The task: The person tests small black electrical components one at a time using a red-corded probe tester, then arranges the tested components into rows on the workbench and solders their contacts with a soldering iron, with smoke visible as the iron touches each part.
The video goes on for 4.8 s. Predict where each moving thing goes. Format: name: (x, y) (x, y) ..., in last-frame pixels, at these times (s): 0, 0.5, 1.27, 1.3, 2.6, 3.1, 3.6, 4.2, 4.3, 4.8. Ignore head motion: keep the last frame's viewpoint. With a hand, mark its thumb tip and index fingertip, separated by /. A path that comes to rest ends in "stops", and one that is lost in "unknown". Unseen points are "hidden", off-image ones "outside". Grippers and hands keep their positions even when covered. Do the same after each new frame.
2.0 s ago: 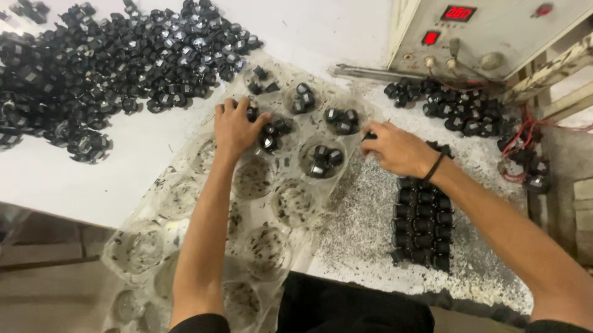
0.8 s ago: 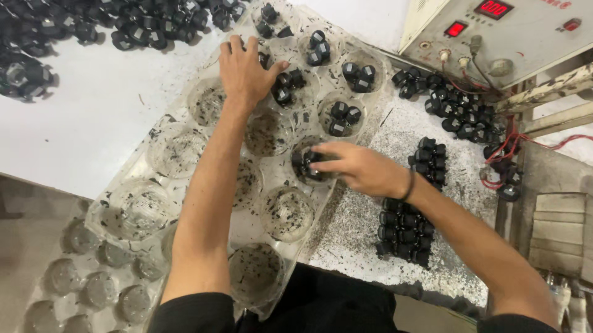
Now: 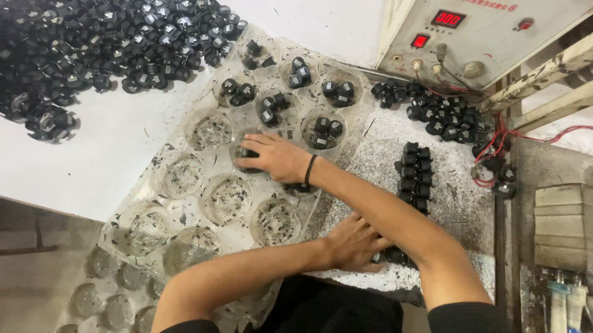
clear plastic cup tray: (239, 166) (239, 166) (239, 166) (239, 166) (239, 166) (239, 166) (239, 166) (239, 166) (239, 166) (258, 161)
handful of black components: (248, 154) (259, 146) stops
handful of black components: (382, 252) (255, 124) (212, 119) (214, 118) (210, 127) stops
handful of black components: hidden (409, 166) (286, 216) stops
handful of black components: hidden hidden (398, 206) (399, 206) (239, 188) stops
handful of black components: hidden hidden hidden hidden (300, 202) (210, 243) stops
handful of black components: hidden hidden hidden hidden hidden (414, 252) (394, 236) (164, 217) stops
handful of black components: hidden hidden hidden hidden hidden (417, 211) (440, 204) (262, 266) (270, 270) (270, 270)
left hand: (389, 267)/(399, 228) (288, 153)/(267, 126) (257, 125)/(232, 109) (263, 123)/(238, 105) (227, 169)/(203, 154) (257, 177)/(238, 157) (395, 256)/(399, 231) (142, 237)/(108, 235) (174, 263)/(157, 253) (213, 272)/(196, 240)
right hand: (269, 164)/(238, 162) (417, 179)/(396, 174) (408, 213)/(380, 212) (411, 216)/(385, 214) (317, 208)/(295, 211) (424, 209)/(381, 207) (446, 214)/(435, 197) (282, 277)/(254, 277) (303, 228)/(279, 231) (332, 137)/(350, 134)

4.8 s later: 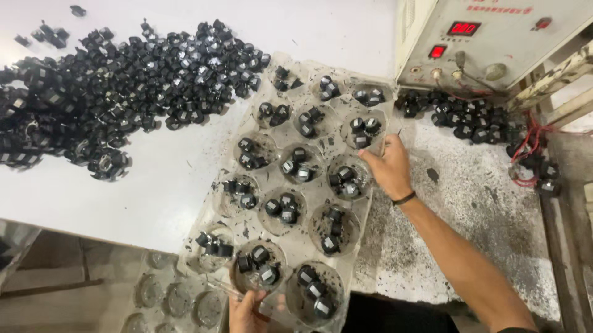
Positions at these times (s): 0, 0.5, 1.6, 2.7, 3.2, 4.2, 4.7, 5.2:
clear plastic cup tray: (295, 180) (300, 136) (309, 2) stops
heap of black components: (222, 79) (222, 79) (205, 66) (356, 147) (429, 154) (468, 153) stops
small black component: hidden hidden hidden hidden hidden hidden (391, 150) (383, 170)
small black component: hidden hidden hidden hidden hidden hidden (425, 186) (389, 201)
left hand: (258, 294)/(238, 263) (284, 219)/(281, 205) (193, 86)/(159, 84) (353, 145)/(328, 127) (400, 149)/(391, 122) (426, 134)/(410, 116) (394, 155)/(399, 144) (379, 171)/(390, 165)
right hand: (361, 151)/(378, 146) (359, 88)/(375, 82) (245, 71)/(242, 48) (364, 137)/(368, 110) (490, 190)/(498, 174) (455, 204)/(443, 192) (416, 193)/(424, 182) (387, 208)/(391, 206)

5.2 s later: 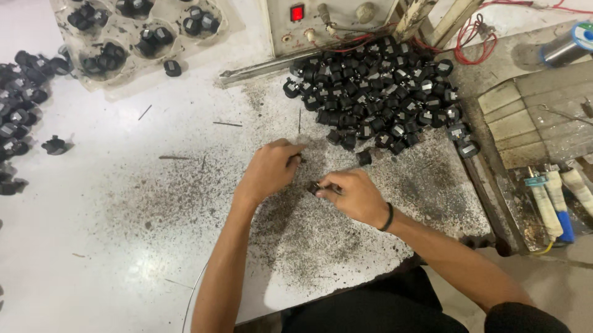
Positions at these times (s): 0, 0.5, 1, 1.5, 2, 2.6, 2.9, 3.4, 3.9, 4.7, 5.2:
small black component: (315, 188) (307, 167) (303, 168) (303, 170) (306, 168) (303, 166) stops
small black component: hidden (330, 165) (310, 183) (306, 181) (309, 180) (308, 180) (307, 182) (306, 178) stops
small black component: hidden hidden (363, 161) (311, 194) (313, 191) stops
small black component: hidden hidden hidden hidden (340, 207) (314, 201) stops
small black component: hidden hidden hidden hidden hidden (342, 174) (331, 216) (318, 220) stops
small black component: hidden hidden hidden hidden hidden hidden hidden hidden (349, 157) (320, 231) (321, 229)
small black component: hidden hidden hidden hidden hidden hidden hidden hidden hidden (378, 126) (324, 246)
left hand: (295, 158)/(304, 146) (311, 174)/(312, 154) (306, 178)/(313, 153) (306, 188)/(311, 158) (310, 206)/(310, 160) (311, 216)/(316, 151) (312, 216)/(310, 154) (313, 216)/(308, 153) (317, 212)/(313, 183) (311, 225)/(315, 218) (318, 238)/(318, 233)
right hand: (317, 193)/(321, 189) (333, 174)/(337, 160) (348, 172)/(366, 155) (315, 204)/(325, 206) (334, 217)/(340, 207) (347, 177)/(339, 167) (335, 218)/(336, 213) (321, 230)/(326, 226) (341, 164)/(353, 151) (368, 144)/(375, 143) (326, 259)/(336, 256)

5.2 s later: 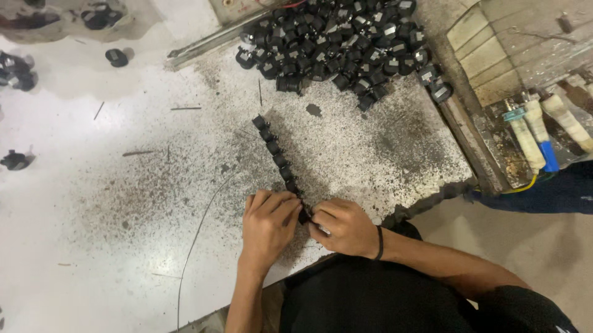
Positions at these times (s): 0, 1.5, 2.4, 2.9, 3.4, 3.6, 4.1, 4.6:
small black component: hidden (352, 138) (303, 214) stops
small black component: hidden hidden (288, 97) (296, 108) (274, 99) (275, 99) (278, 103) (279, 106)
small black component: hidden hidden hidden hidden hidden (288, 72) (293, 108) (290, 120)
left hand: (297, 208)/(296, 203) (305, 225)/(305, 215) (257, 114)/(256, 99) (256, 113)/(255, 97) (258, 112)/(255, 95) (272, 103)/(273, 84) (276, 99)/(282, 85) (283, 113)/(289, 93)
right hand: (309, 228)/(318, 223) (351, 148)/(362, 134) (299, 105)/(288, 98) (301, 119)/(299, 104) (280, 83)/(283, 73) (288, 84)/(289, 70) (294, 107)/(304, 99) (297, 131)/(303, 127)

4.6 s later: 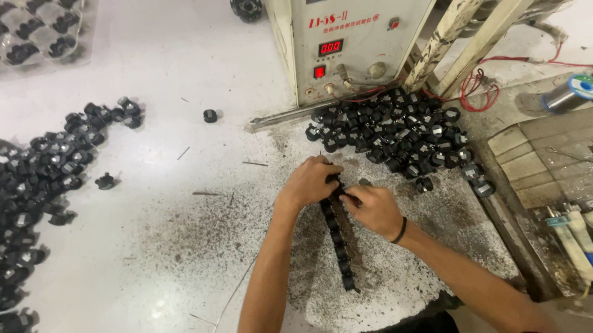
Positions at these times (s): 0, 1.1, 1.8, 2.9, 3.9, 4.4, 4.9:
small black component: hidden (361, 202) (344, 193) (344, 196) hidden hidden hidden
small black component: hidden hidden hidden (375, 147) (352, 227) hidden hidden
small black component: hidden hidden hidden hidden (364, 173) (370, 250) (354, 245)
small black component: hidden hidden hidden hidden hidden (396, 188) (388, 209)
left hand: (335, 184)/(342, 169) (340, 197)/(345, 167) (347, 209)/(348, 160) (350, 222)/(349, 160) (343, 221)/(338, 165) (348, 240)/(350, 166) (350, 233)/(348, 176)
right hand: (345, 202)/(350, 200) (369, 213)/(366, 198) (379, 199)/(373, 182) (381, 169)/(373, 152) (356, 238)/(358, 234) (370, 250)/(371, 247) (385, 208)/(383, 207)

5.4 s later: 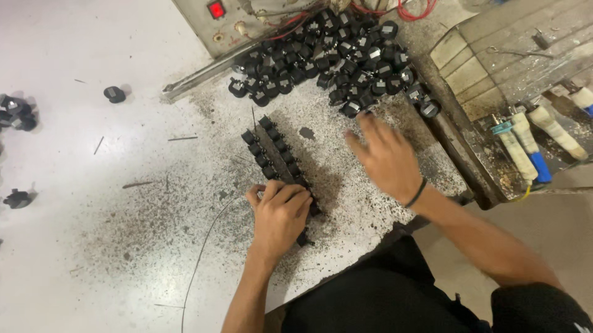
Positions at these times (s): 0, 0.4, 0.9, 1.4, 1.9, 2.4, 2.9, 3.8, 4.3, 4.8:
small black component: (351, 109) (326, 226) (322, 224) hidden hidden hidden hidden hidden hidden hidden
small black component: hidden hidden (347, 118) (354, 162) (348, 186) (321, 225) stops
small black component: hidden hidden hidden hidden hidden (290, 81) (296, 123) (295, 132) stops
small black component: hidden hidden hidden hidden hidden hidden hidden (334, 105) (338, 168) (310, 154)
left hand: (308, 200)/(306, 195) (315, 218)/(315, 212) (322, 232)/(319, 223) (317, 234)/(316, 228) (318, 218)/(315, 215) (268, 126)/(269, 116) (284, 115)/(290, 103) (303, 146)/(303, 110) (301, 146)/(294, 101) (300, 147)/(295, 111)
right hand: (364, 147)/(356, 135) (338, 237)/(342, 231) (350, 130)/(356, 113) (350, 176)/(351, 158) (353, 193)/(359, 194) (300, 91)/(294, 81) (306, 130)/(314, 131) (336, 113)/(329, 113) (357, 167)/(339, 158) (314, 143)/(320, 147)

